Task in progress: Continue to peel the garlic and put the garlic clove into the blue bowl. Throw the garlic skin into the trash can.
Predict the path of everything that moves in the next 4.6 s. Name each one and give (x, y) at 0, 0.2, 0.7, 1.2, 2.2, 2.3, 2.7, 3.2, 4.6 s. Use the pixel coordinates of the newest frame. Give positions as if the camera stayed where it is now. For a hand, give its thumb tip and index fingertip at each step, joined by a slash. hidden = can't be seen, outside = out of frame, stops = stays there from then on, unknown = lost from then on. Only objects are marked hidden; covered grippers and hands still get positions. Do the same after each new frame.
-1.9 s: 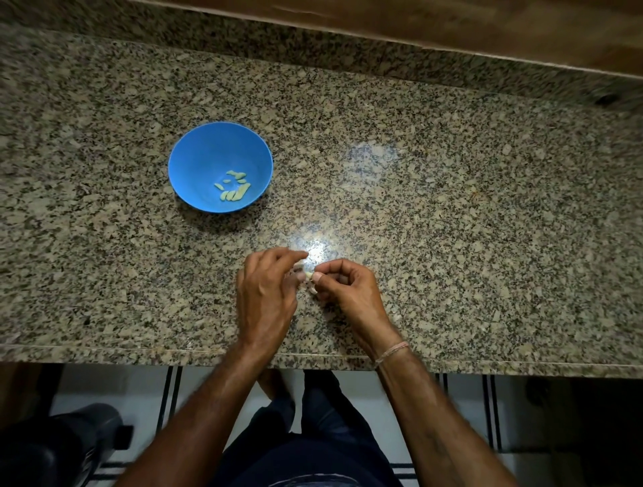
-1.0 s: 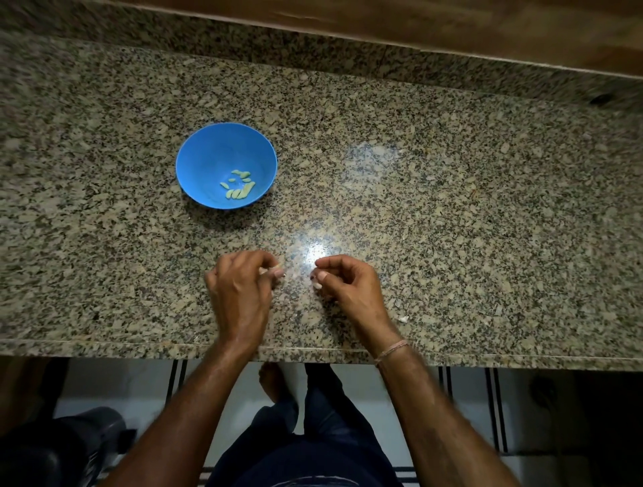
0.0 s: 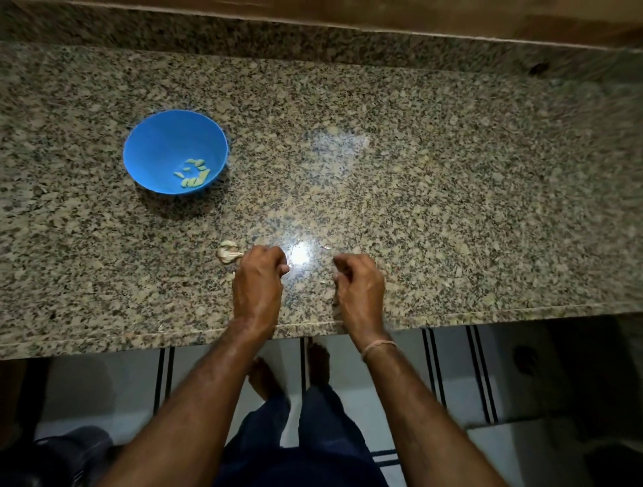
bits of garlic skin: hidden hidden hidden (187, 327) outside outside outside outside hidden
left hand: (279, 268)/(282, 270) (282, 264)/(284, 268) (319, 282)/(318, 285) (157, 352)/(159, 355) outside outside outside outside (15, 409)/outside
right hand: (337, 274)/(333, 256) (333, 257)/(331, 235) (333, 246)/(327, 255) (189, 326)/(189, 333) outside outside outside outside (27, 405)/(37, 377)

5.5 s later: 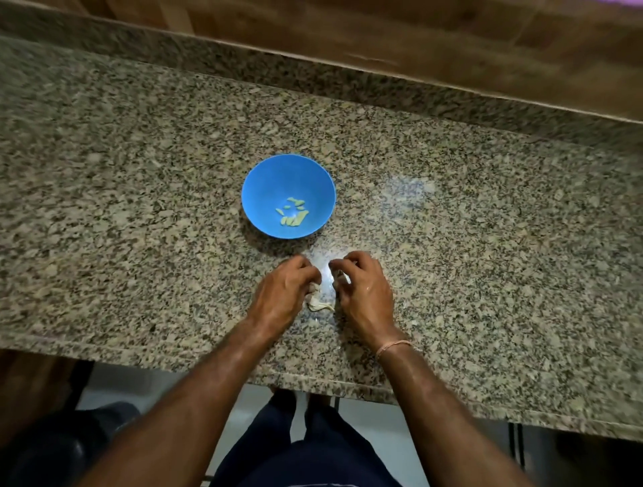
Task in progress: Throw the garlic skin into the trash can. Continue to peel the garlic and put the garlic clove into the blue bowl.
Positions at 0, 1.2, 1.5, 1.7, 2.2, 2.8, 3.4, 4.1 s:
garlic bulb with stem: (320, 302) (320, 293) (320, 292) (327, 292) (329, 292) (320, 284) (312, 277) (312, 277)
garlic clove: hidden hidden hidden hidden hidden (344, 295) (352, 324) (343, 324)
left hand: (313, 285)/(320, 280) (316, 289)/(321, 284) (316, 285)/(323, 280) (323, 284)/(327, 283) (326, 286)/(328, 284) (316, 282)/(313, 283) (325, 313)/(311, 301) (340, 318)/(344, 322)
right hand: (338, 283)/(334, 265) (330, 295)/(329, 288) (330, 298)/(329, 289) (333, 295)/(332, 283) (336, 294)/(336, 287) (347, 297)/(347, 297) (353, 326)/(354, 327) (350, 333)/(346, 330)

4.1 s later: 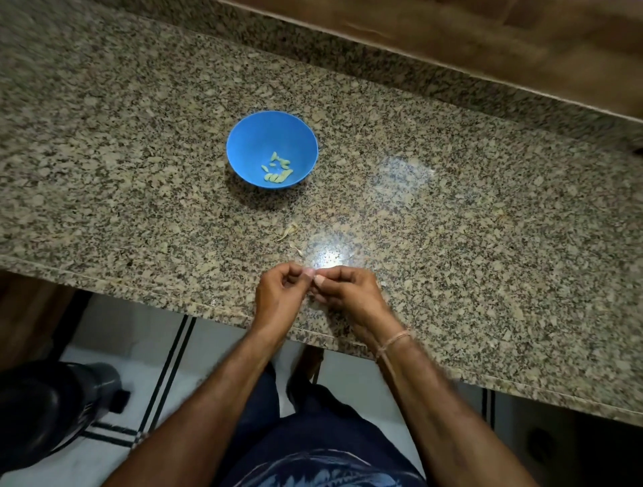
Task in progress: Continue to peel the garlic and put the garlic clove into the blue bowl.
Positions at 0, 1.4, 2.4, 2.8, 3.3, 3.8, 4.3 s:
garlic clove: (312, 274) (317, 262) (321, 258) (314, 273) (306, 282) (302, 277) (303, 267)
left hand: (311, 268)/(314, 274) (311, 255)/(313, 267) (315, 248)/(323, 266) (311, 267)/(308, 275) (300, 275)/(297, 271) (299, 269)/(298, 279) (298, 263)/(297, 280)
right hand: (318, 282)/(315, 281) (317, 257)/(312, 277) (325, 260)/(322, 262) (317, 275)/(319, 274) (314, 283)/(314, 284) (304, 278)/(304, 277) (311, 264)/(313, 282)

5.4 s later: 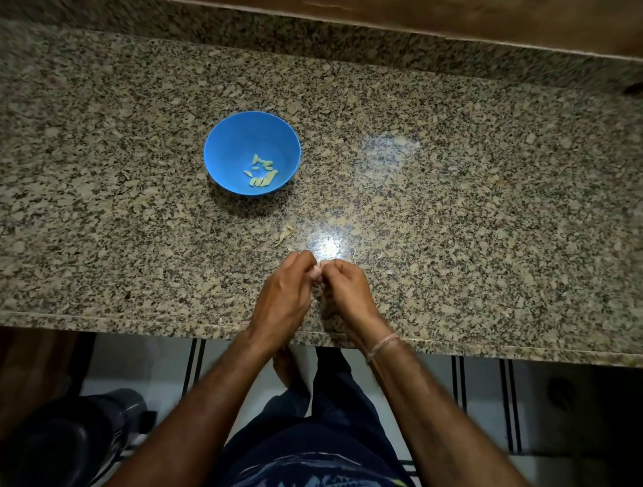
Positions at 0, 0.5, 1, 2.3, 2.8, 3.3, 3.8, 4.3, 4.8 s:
garlic clove: (318, 269) (326, 269) (335, 273) (318, 270) (322, 269) (325, 270) (320, 268) (319, 262) (324, 260)
left hand: (314, 268)/(313, 275) (323, 269)/(321, 268) (332, 274)/(330, 275) (313, 264)/(314, 265) (319, 268)/(318, 266) (319, 270)/(319, 269) (312, 268)/(312, 266) (313, 261)/(309, 262) (303, 268)/(309, 263)
right hand: (322, 264)/(319, 282) (331, 260)/(331, 276) (341, 262)/(342, 279) (320, 269)/(321, 272) (325, 265)/(330, 274) (327, 269)/(331, 275) (328, 268)/(329, 273) (326, 265)/(322, 251) (331, 265)/(330, 257)

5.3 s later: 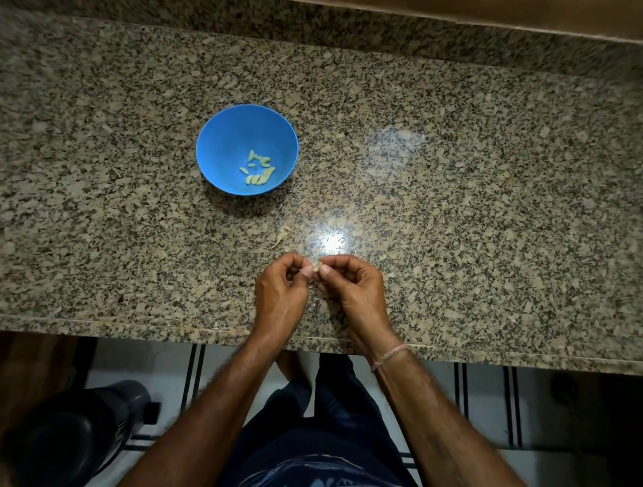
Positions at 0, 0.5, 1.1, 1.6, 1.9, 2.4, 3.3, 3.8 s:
garlic clove: (316, 267) (314, 269) (315, 268) (327, 261) (328, 257) (279, 257) (276, 249) (276, 249)
left hand: (307, 266)/(310, 266) (300, 264)/(305, 272) (307, 270)/(319, 271) (309, 263)/(314, 255) (311, 263)/(316, 245) (275, 261)/(276, 248) (277, 281)/(276, 280) (286, 286)/(281, 293)
right hand: (323, 271)/(322, 263) (320, 273)/(320, 268) (324, 273)/(322, 267) (332, 263)/(331, 264) (334, 256)/(331, 264) (334, 269)/(333, 261) (315, 267)/(310, 262) (313, 270)/(309, 272)

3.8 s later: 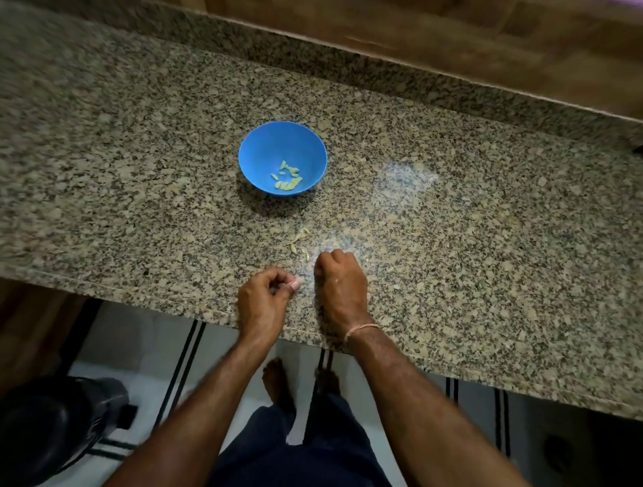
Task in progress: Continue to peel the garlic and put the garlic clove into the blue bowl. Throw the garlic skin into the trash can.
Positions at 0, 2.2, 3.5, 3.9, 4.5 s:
garlic clove: (293, 248) (293, 248) (293, 248) (293, 248) (285, 227)
bits of garlic skin: (318, 272) (7, 445) hidden hidden hidden
left hand: (299, 280)/(294, 285) (19, 451)/(21, 451) (109, 347)/(97, 322) (280, 261)/(268, 263) (284, 225)/(282, 225)
right hand: (325, 271)/(321, 271) (36, 435)/(31, 435) (117, 348)/(127, 324) (302, 262)/(303, 247) (324, 249)/(330, 235)

